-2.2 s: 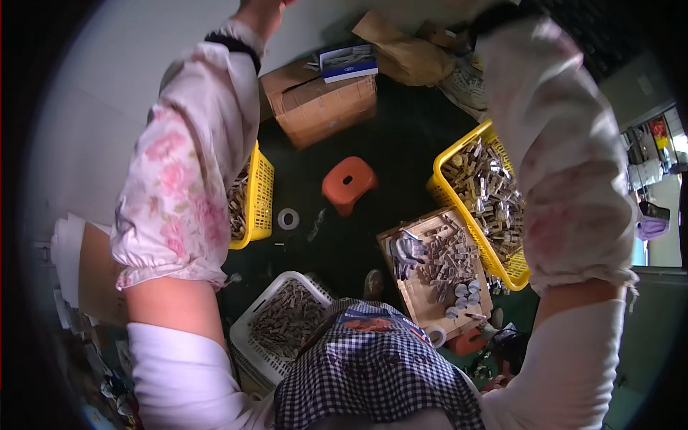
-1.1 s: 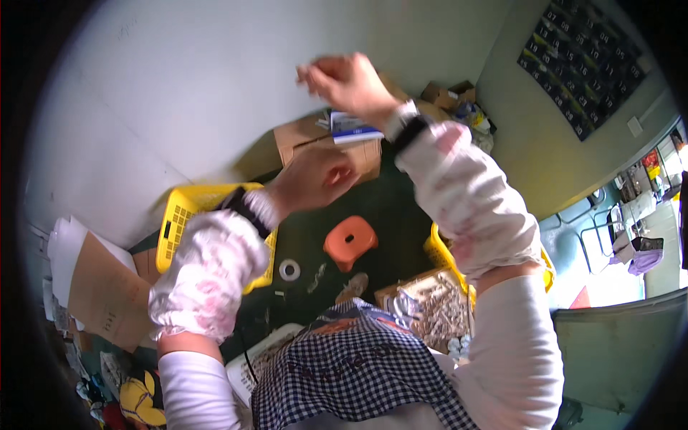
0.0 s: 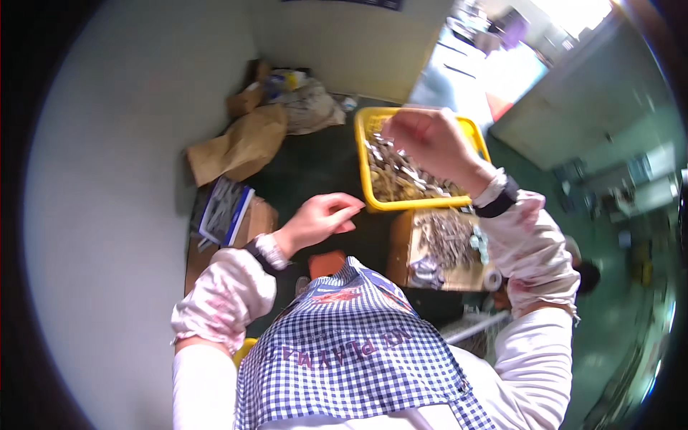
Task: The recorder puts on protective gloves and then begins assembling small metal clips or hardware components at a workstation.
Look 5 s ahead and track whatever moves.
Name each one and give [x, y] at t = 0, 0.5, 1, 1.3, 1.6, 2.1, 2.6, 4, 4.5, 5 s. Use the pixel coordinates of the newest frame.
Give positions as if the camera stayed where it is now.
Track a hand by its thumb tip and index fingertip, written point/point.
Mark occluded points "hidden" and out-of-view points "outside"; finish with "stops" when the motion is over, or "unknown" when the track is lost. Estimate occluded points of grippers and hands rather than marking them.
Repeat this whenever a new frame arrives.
left hand: [352, 210]/[359, 209] [293, 290]/[298, 288] [329, 253]/[326, 248] [356, 233]/[352, 229] [365, 218]/[361, 217] [333, 231]/[327, 230] [403, 242]/[402, 242] unknown
right hand: [393, 113]/[389, 125] [503, 265]/[502, 268] [395, 350]/[389, 353] [388, 341]/[387, 337] [377, 346]/[376, 345] [359, 363]/[350, 359] [429, 323]/[424, 318] unknown

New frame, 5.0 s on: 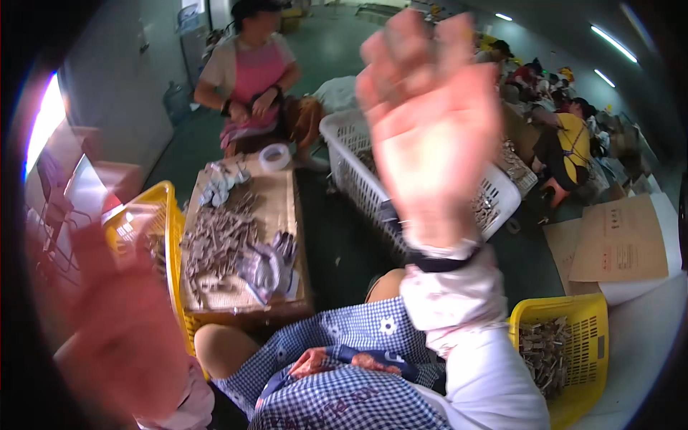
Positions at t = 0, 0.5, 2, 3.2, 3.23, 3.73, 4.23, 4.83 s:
right hand: [504, 77]/[468, 31] [332, 106]/[314, 90] [289, 151]/[286, 145] [156, 138]/[167, 137] [146, 124]/[156, 127] [240, 11]/[234, 16] [455, 403]/[458, 407] [276, 169]/[274, 167]

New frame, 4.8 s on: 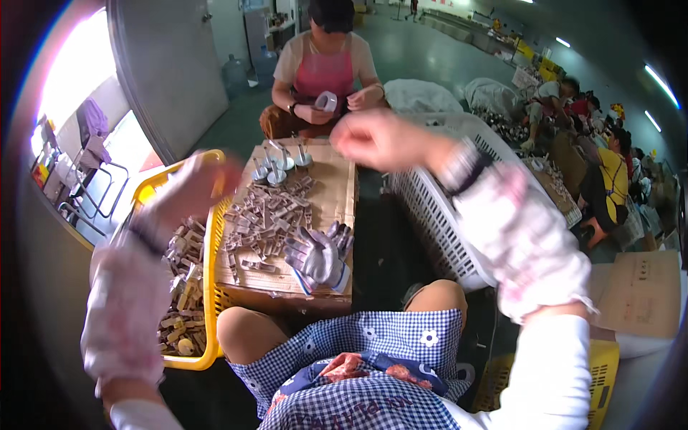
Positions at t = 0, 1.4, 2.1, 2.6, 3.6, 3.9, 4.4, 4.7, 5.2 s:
left hand: [226, 194]/[232, 190] outside/[492, 428] [504, 330]/[512, 328] [468, 291]/[478, 281] [347, 133]/[359, 117] [359, 142]/[371, 126] [357, 153]/[367, 140] [318, 131]/[327, 117] [477, 315]/[478, 325]
right hand: [351, 154]/[347, 151] [157, 96]/[154, 104] [104, 317]/[104, 313] [134, 273]/[128, 266] [195, 370]/[192, 373] [203, 333]/[191, 337] [229, 360]/[241, 359] [202, 192]/[205, 201] outside/[181, 34]

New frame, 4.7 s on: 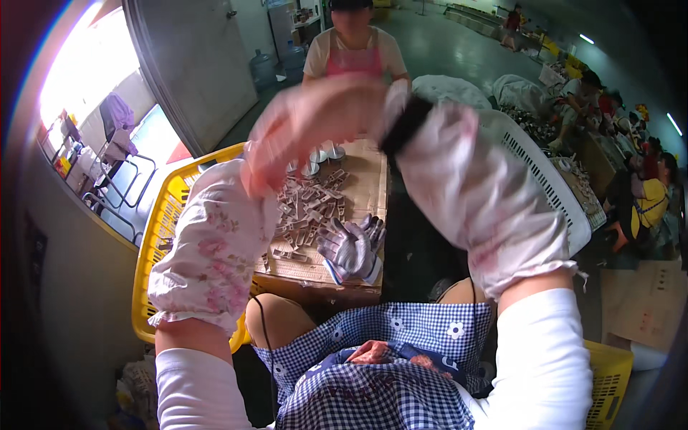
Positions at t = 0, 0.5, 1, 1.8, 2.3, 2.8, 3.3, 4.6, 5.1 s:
grey work glove with blue cuff trim: [348, 250] [348, 250] [348, 250] [348, 250] [348, 250] [348, 250] [354, 242] [359, 191] [365, 205]
grey work glove with blue cuff trim: [372, 232] [372, 232] [372, 232] [372, 232] [372, 232] [372, 232] [372, 232] [350, 238] [365, 233]
left hand: [361, 129]/[369, 115] [504, 313]/[504, 323] [483, 256]/[492, 255] [290, 183]/[292, 186] [347, 78]/[350, 92] [335, 210]/[341, 211] [370, 275]/[375, 268] [336, 236]/[353, 228] [363, 234]/[363, 231]
right hand: [256, 181]/[255, 190] [237, 0]/[228, 36] [269, 27]/[253, 56] [364, 123]/[365, 139] [324, 243]/[300, 222] [367, 291]/[357, 277] [383, 245]/[379, 241] [373, 217]/[372, 207] [374, 214]/[367, 210]

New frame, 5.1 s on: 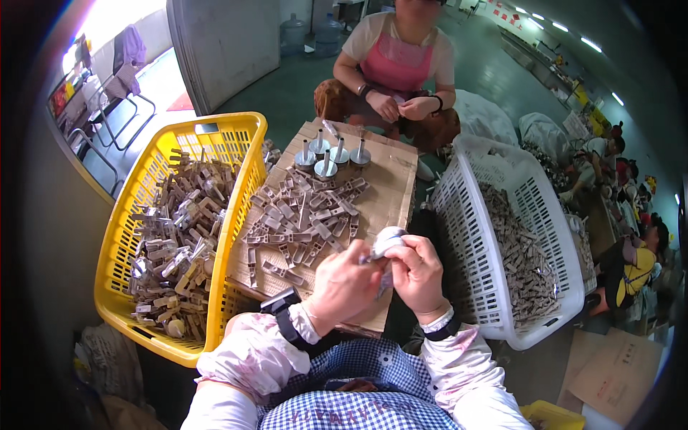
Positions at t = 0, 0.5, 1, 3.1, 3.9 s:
grey work glove with blue cuff trim: [387, 243] [387, 247] [392, 220] [398, 221] [381, 224]
left hand: [375, 274]/[375, 270] [370, 270]/[373, 266] [379, 256]/[386, 238] unknown
right hand: [395, 255]/[390, 251] [385, 269]/[380, 262] [383, 255]/[381, 255] [406, 232]/[399, 238] [380, 255]/[375, 251]

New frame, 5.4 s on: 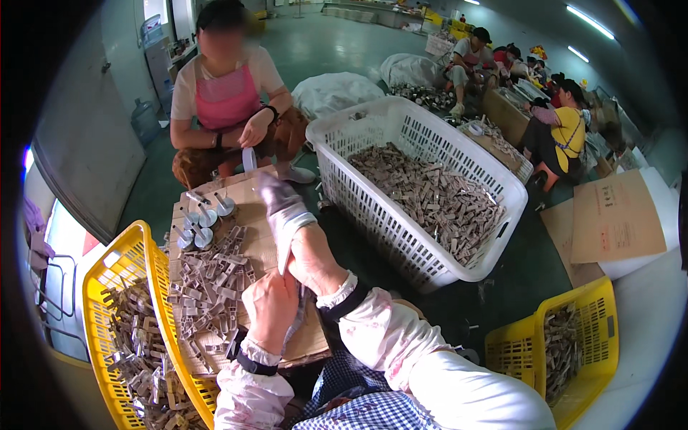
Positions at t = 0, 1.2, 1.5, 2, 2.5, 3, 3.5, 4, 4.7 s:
grey work glove with blue cuff trim: [285, 212] [277, 244] [280, 251] [274, 268] [311, 220] [311, 206] [503, 200] [308, 237] [312, 237]
left hand: [286, 274]/[283, 284] [281, 283]/[279, 276] [284, 280]/[282, 280] [294, 290]/[299, 280] [291, 288]/[288, 281] [323, 287]/[314, 284] [362, 337]/[370, 323] [307, 291]/[296, 277] [312, 287]/[319, 284]
right hand: [283, 208]/[281, 186] [268, 256]/[245, 229] [261, 260]/[248, 230] [258, 267]/[238, 255] [323, 189]/[292, 178] [328, 171]/[289, 144] [496, 124]/[527, 82] [331, 188]/[304, 177] [332, 184]/[304, 182]

